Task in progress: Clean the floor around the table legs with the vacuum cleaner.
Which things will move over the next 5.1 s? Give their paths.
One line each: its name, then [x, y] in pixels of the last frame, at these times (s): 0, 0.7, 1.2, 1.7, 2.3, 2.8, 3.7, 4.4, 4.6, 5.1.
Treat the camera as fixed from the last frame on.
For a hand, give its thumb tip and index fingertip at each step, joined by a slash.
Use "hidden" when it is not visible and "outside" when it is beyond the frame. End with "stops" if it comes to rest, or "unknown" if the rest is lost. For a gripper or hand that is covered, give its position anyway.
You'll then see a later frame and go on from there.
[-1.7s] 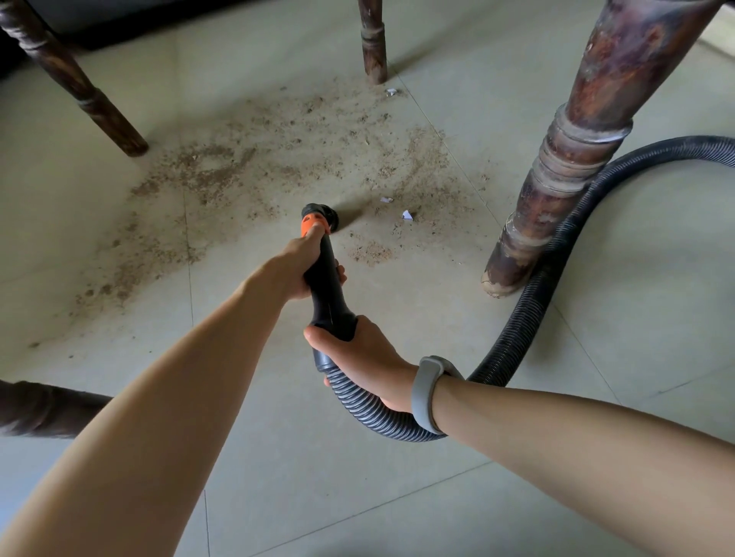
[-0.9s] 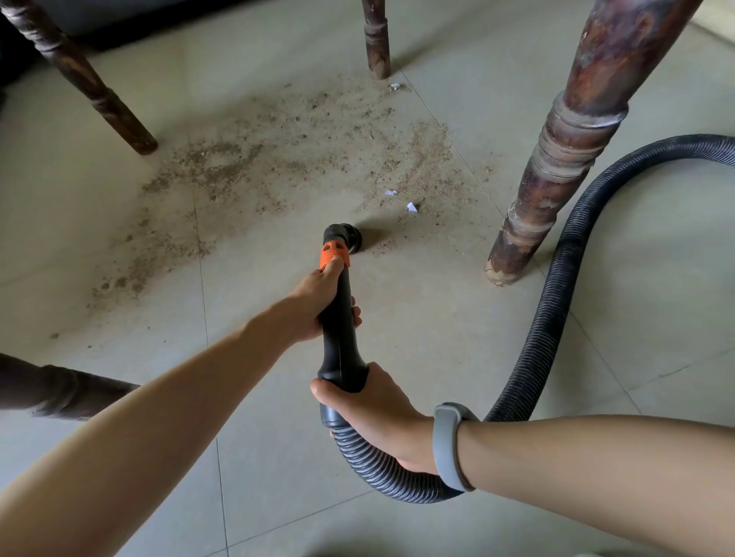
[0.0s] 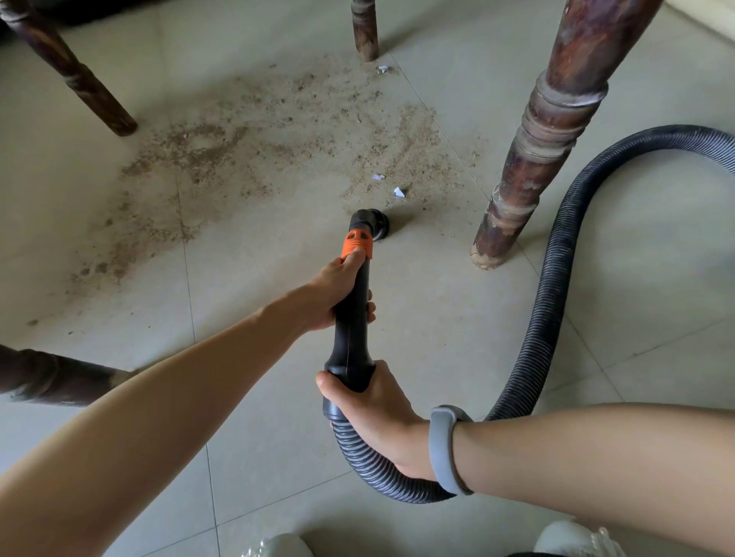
black vacuum hose with orange-trimmed nozzle handle: [351, 325] [339, 356] [362, 346] [371, 349] [330, 388] [385, 347] [389, 273] [370, 338] [353, 328] [312, 302]
left hand: [367, 250]/[362, 275] [353, 276]/[353, 296] [375, 269]/[373, 287] [389, 273]/[387, 290] [353, 304]/[347, 321] [404, 336]/[395, 360] [394, 278]/[377, 300] [376, 353]/[359, 373] [367, 340]/[349, 365] [320, 309]/[323, 336]
right hand: [316, 377]/[335, 377] [302, 413]/[319, 412] [325, 398]/[349, 392] [331, 404]/[352, 398] [339, 261]/[343, 279] [420, 245]/[418, 260] [419, 207]/[420, 229] [386, 262]/[381, 282] [361, 254]/[363, 276] [310, 249]/[309, 261]

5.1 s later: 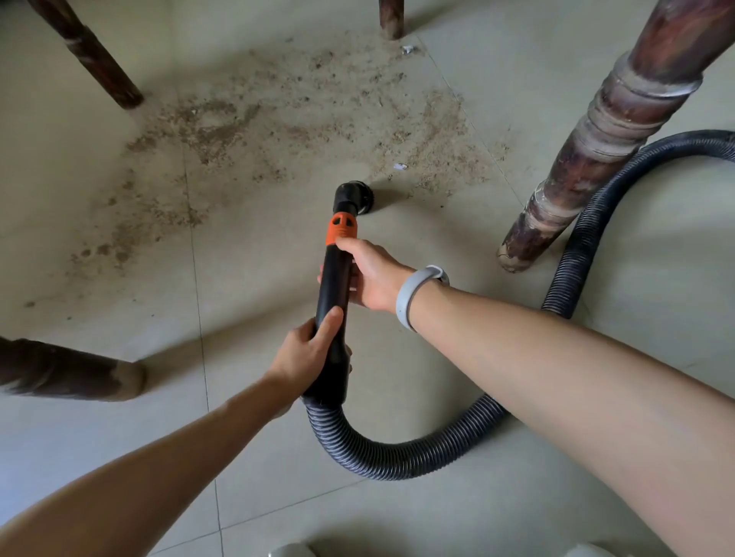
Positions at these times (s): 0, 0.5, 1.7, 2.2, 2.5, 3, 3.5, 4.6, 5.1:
black vacuum hose with orange-trimmed nozzle handle: [332, 302] [330, 272] [358, 376] [366, 351] [401, 311] [363, 298] [348, 274] [351, 250] [380, 262]
left hand: [341, 310]/[342, 339] [337, 267]/[342, 305] [371, 391]/[349, 425] [377, 362]/[356, 390] [415, 321]/[388, 351] [382, 300]/[367, 331] [362, 267]/[355, 306] [356, 251]/[366, 288] [389, 263]/[394, 306]
right hand: [331, 243]/[329, 256] [378, 232]/[370, 250] [352, 315]/[360, 321] [367, 286]/[374, 296] [410, 249]/[414, 268] [353, 228]/[363, 248] [347, 212]/[346, 236] [340, 196]/[347, 220] [369, 208]/[373, 231]

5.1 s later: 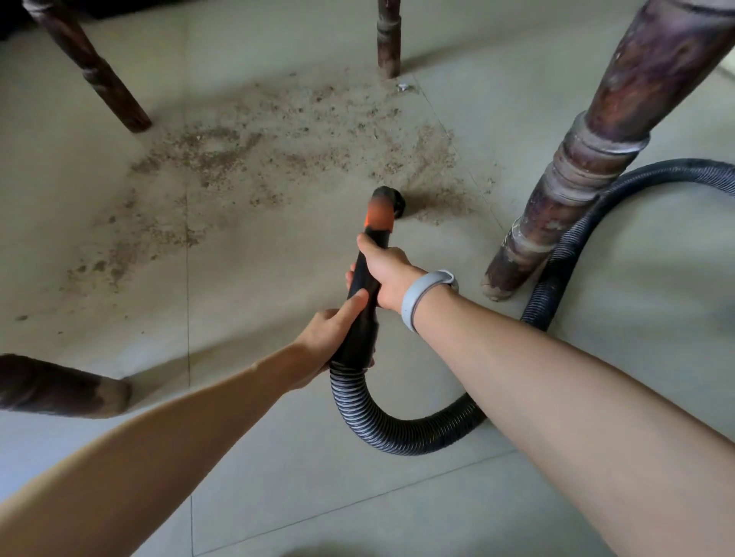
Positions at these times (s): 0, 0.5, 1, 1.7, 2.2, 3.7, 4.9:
black vacuum hose with orange-trimmed nozzle handle: [363, 289] [366, 293] [392, 296] [374, 286] [353, 261] [381, 252] [422, 255]
left hand: [370, 291]/[374, 333] [371, 295]/[372, 340] [395, 299]/[396, 345] [375, 294]/[375, 331] [355, 266]/[367, 300] [377, 250]/[381, 294] [417, 246]/[405, 284]
right hand: [355, 238]/[358, 259] [358, 241]/[363, 261] [394, 246]/[392, 269] [376, 243]/[377, 261] [343, 214]/[347, 237] [388, 205]/[381, 226] [448, 217]/[428, 231]

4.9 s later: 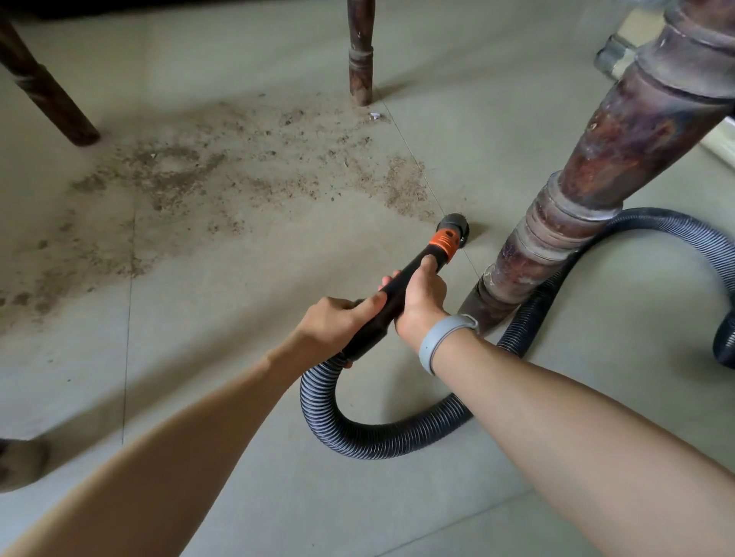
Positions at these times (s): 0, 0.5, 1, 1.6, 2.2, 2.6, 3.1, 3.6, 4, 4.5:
black vacuum hose with orange-trimmed nozzle handle: [393, 299] [394, 291] [392, 285] [380, 275] [339, 273] [322, 278] [278, 309] [208, 336] [218, 347] [211, 350]
left hand: [387, 293]/[374, 332] [373, 300]/[367, 332] [372, 296]/[359, 326] [363, 287]/[349, 314] [323, 288]/[320, 321] [306, 295]/[306, 327] [253, 331]/[261, 363] [174, 358]/[196, 399] [191, 371]/[212, 399] [189, 381]/[201, 410]
right hand: [420, 258]/[399, 270] [421, 250]/[395, 265] [421, 242]/[392, 261] [400, 223]/[377, 247] [353, 220]/[335, 245] [328, 215]/[317, 250] [278, 245]/[276, 279] [208, 264]/[212, 297] [206, 305]/[215, 324] [196, 311]/[205, 330]

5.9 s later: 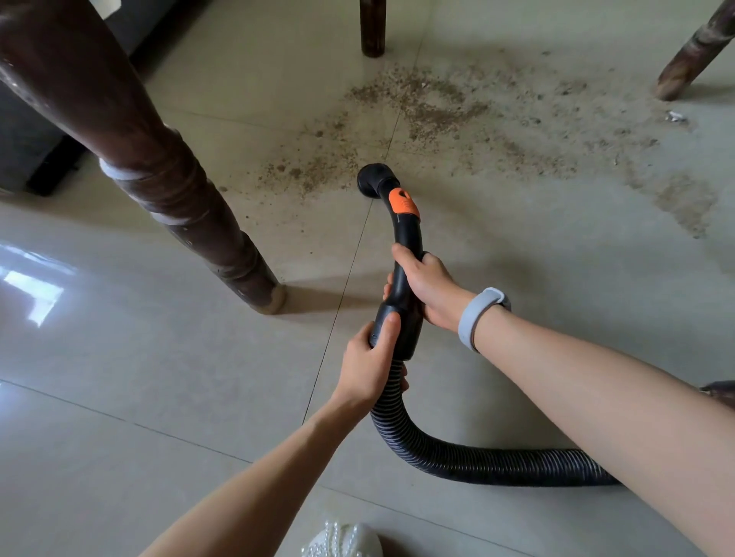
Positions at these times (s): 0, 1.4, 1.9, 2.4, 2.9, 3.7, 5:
black vacuum hose with orange-trimmed nozzle handle: [403, 289] [435, 357] [381, 307] [447, 366] [445, 383] [422, 349] [338, 285]
left hand: [396, 313]/[399, 342] [329, 394]/[298, 344] [327, 394]/[297, 342] [328, 395]/[299, 342] [318, 405]/[295, 363] [335, 384]/[315, 351] [320, 246]/[312, 253]
right hand: [388, 248]/[395, 266] [399, 339]/[413, 349] [343, 292]/[364, 302] [407, 356]/[424, 363] [416, 391]/[437, 389] [392, 350]/[418, 349] [389, 366]/[403, 351]

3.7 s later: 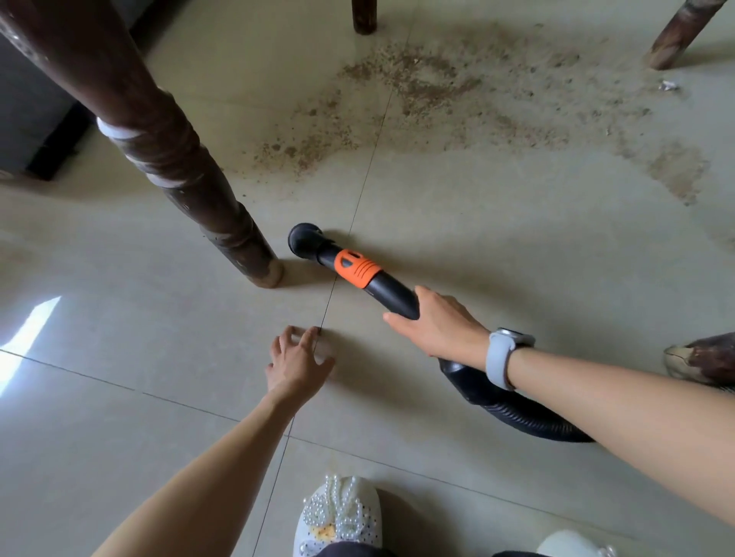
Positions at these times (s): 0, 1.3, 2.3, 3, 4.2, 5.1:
black vacuum hose with orange-trimmed nozzle handle: [415, 311] [333, 253] [354, 266] [365, 267] [362, 218] [386, 215]
left hand: [333, 353]/[314, 323] [315, 215]/[307, 224] [342, 233]/[336, 237] [356, 232]/[351, 235] [355, 182]/[351, 188] [387, 180]/[382, 185]
right hand: [385, 313]/[411, 313] [384, 329]/[397, 315] [401, 360]/[420, 351] [406, 365]/[427, 356] [389, 308]/[413, 308] [403, 310]/[432, 308]

